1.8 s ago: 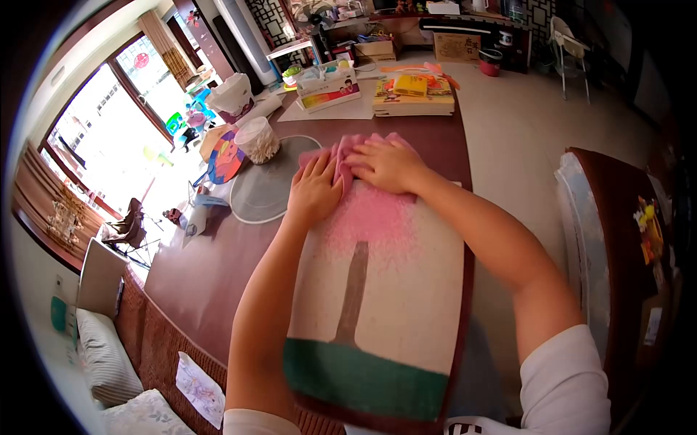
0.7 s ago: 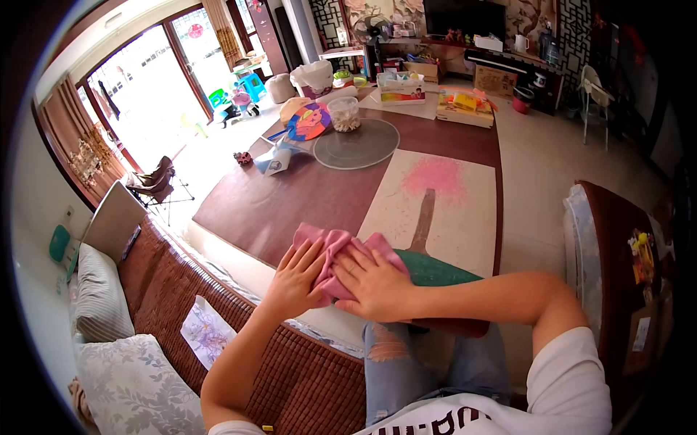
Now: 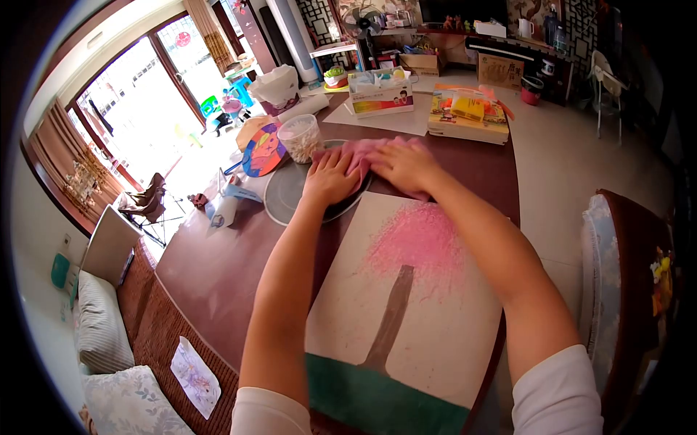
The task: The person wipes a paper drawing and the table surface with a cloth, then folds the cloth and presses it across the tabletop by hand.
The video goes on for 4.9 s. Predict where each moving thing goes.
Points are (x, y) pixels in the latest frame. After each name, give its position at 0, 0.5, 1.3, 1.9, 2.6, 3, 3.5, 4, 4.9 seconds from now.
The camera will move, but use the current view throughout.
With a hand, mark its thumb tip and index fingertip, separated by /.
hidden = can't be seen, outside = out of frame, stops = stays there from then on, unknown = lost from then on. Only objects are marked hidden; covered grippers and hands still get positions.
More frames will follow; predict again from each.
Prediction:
pink cloth: (368, 161) (384, 195) (397, 378) (462, 163) (398, 359) (246, 334) (183, 265) (186, 276) (368, 396)
left hand: (357, 170)/(348, 150) (372, 203)/(361, 177) (375, 388)/(382, 348) (460, 173)/(443, 152) (382, 375)/(386, 331) (240, 338)/(242, 304) (178, 266)/(178, 246) (183, 275)/(181, 260) (372, 417)/(365, 367)
right hand: (374, 167)/(371, 154) (389, 209)/(387, 185) (400, 419)/(395, 384) (470, 170)/(462, 160) (402, 412)/(403, 366) (254, 380)/(245, 333) (168, 290)/(174, 256) (179, 299)/(182, 268) outside/(379, 400)

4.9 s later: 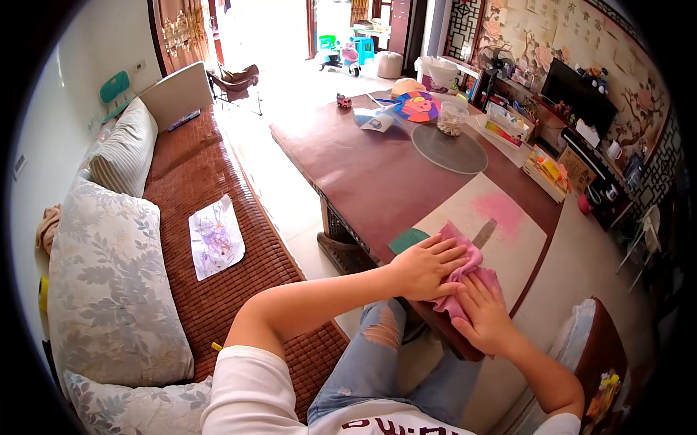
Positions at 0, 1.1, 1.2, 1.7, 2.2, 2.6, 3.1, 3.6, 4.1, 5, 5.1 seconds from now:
pink cloth: (462, 274) (319, 135) (321, 142) (407, 258) (497, 207) (510, 175) (502, 233) (475, 297) (530, 213) (489, 272) (471, 288)
left hand: (460, 290)/(467, 254) (314, 130)/(307, 120) (309, 141)/(310, 132) (398, 269)/(395, 232) (487, 211)/(490, 192) (500, 176)/(503, 164) (490, 237)/(493, 214) (455, 304)/(471, 276) (525, 216)/(528, 202) (472, 275)/(485, 245) (450, 291)/(467, 258)
right hand: (454, 323)/(460, 285) (311, 139)/(318, 127) (313, 150)/(321, 138) (408, 306)/(405, 269) (503, 229)/(497, 213) (517, 182)/(515, 176) (499, 255)/(509, 237) (461, 337)/(477, 307) (533, 225)/(536, 214) (486, 310)/(497, 281) (467, 334)/(474, 303)

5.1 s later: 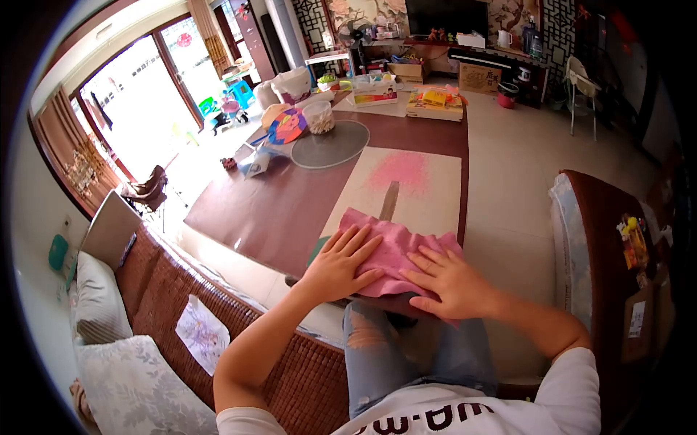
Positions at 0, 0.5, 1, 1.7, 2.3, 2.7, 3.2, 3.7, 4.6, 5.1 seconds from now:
pink cloth: (394, 259) (385, 264) (413, 250) (416, 266) (411, 230) (413, 150) (411, 148) (362, 264) (332, 267) (282, 258)
left hand: (378, 272)/(377, 234) (391, 301)/(391, 284) (345, 257)/(357, 240) (369, 246)/(367, 230) (408, 242)/(401, 214) (410, 148)/(403, 136) (406, 149)/(403, 136) (365, 282)/(351, 249) (338, 282)/(315, 255) (287, 272)/(266, 251)
right hand: (415, 301)/(405, 270) (412, 244)/(418, 233) (458, 192)/(463, 187) (454, 224)/(461, 213) (411, 246)/(409, 213) (411, 149)/(410, 136) (409, 149)/(411, 138) (366, 292)/(364, 254) (341, 286)/(328, 257) (287, 277)/(276, 248)

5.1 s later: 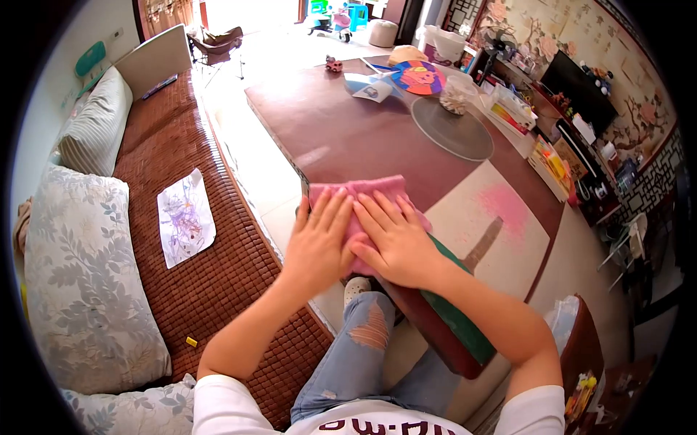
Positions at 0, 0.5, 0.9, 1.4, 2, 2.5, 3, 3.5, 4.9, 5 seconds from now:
pink cloth: (362, 221) (319, 157) (379, 250) (342, 195) (310, 141) (405, 266) (340, 173) (292, 96) (484, 303) (476, 281)
left hand: (356, 239)/(346, 198) (309, 163)/(304, 140) (384, 280)/(370, 230) (343, 212)/(328, 174) (303, 146)/(298, 129) (410, 281)/(396, 241) (342, 174)/(330, 146) (286, 102)/(286, 89) (490, 316)/(489, 273) (480, 292)/(480, 249)
right hand: (356, 248)/(361, 204) (310, 166)/(316, 143) (381, 287)/(384, 240) (340, 222)/(343, 179) (303, 149)/(307, 130) (409, 296)/(408, 254) (342, 189)/(342, 158) unknown

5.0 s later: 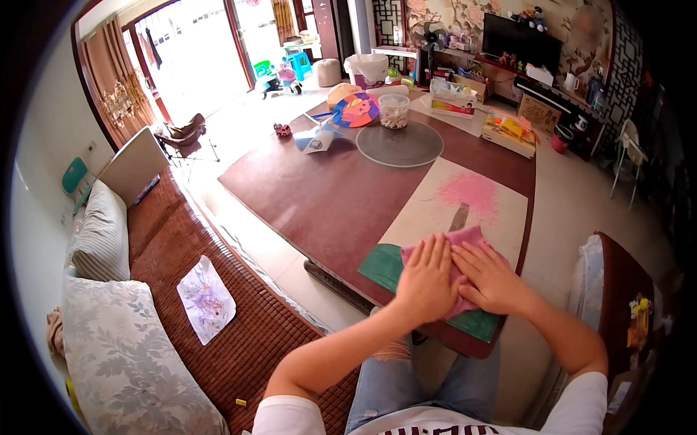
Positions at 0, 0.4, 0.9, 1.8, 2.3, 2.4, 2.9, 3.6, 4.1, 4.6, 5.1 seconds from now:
pink cloth: (452, 269) (341, 187) (348, 196) (431, 207) (394, 149) (396, 155) (471, 292) (498, 220) (510, 170) (485, 262) (460, 220)
left hand: (460, 277)/(446, 240) (337, 188)/(328, 169) (349, 199)/(334, 180) (437, 212)/(428, 184) (390, 156)/(389, 143) (393, 161)/(390, 147) (460, 304)/(474, 261) (493, 221)/(493, 195) (509, 168)/(502, 152) (478, 264)/(484, 233) (456, 225)/(452, 195)
right hand: (459, 291)/(456, 254) (339, 196)/(336, 177) (349, 210)/(345, 188) (434, 229)/(435, 195) (390, 158)/(390, 143) (393, 163)/(393, 148) (465, 329)/(481, 290) (497, 224)/(501, 203) (511, 165)/(507, 157) (481, 275)/(493, 247) (459, 230)/(461, 204)

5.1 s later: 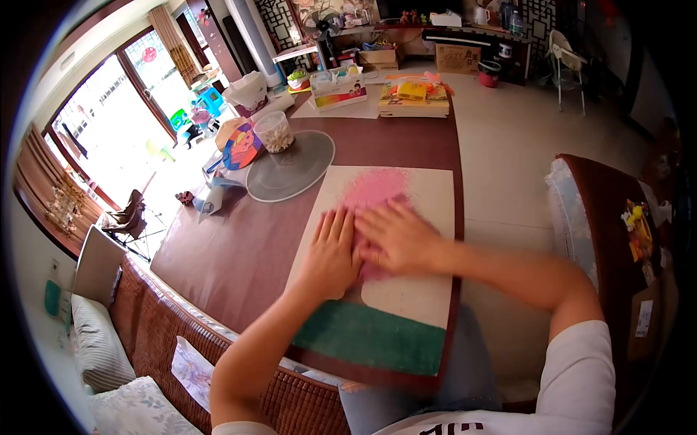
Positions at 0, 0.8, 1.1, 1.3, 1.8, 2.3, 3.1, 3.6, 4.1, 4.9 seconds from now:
pink cloth: (365, 239) (370, 173) (338, 292) (306, 322) (327, 154) (341, 152) (391, 357) (424, 193) (427, 137) (411, 363)
left hand: (362, 246)/(348, 212) (363, 176)/(355, 156) (330, 305)/(318, 265) (305, 338)/(284, 299) (318, 158)/(308, 144) (335, 153)/(323, 141) (390, 370)/(376, 332) (421, 201)/(410, 173) (425, 143)/(413, 125) (406, 377)/(402, 337)
right hand: (364, 255)/(361, 219) (367, 176)/(368, 157) (327, 317)/(330, 272) (301, 350)/(297, 302) (317, 155)/(316, 147) (336, 151)/(335, 140) (388, 385)/(393, 345) (427, 199)/(425, 179) (429, 138)/(425, 130) (407, 391)/(414, 359)

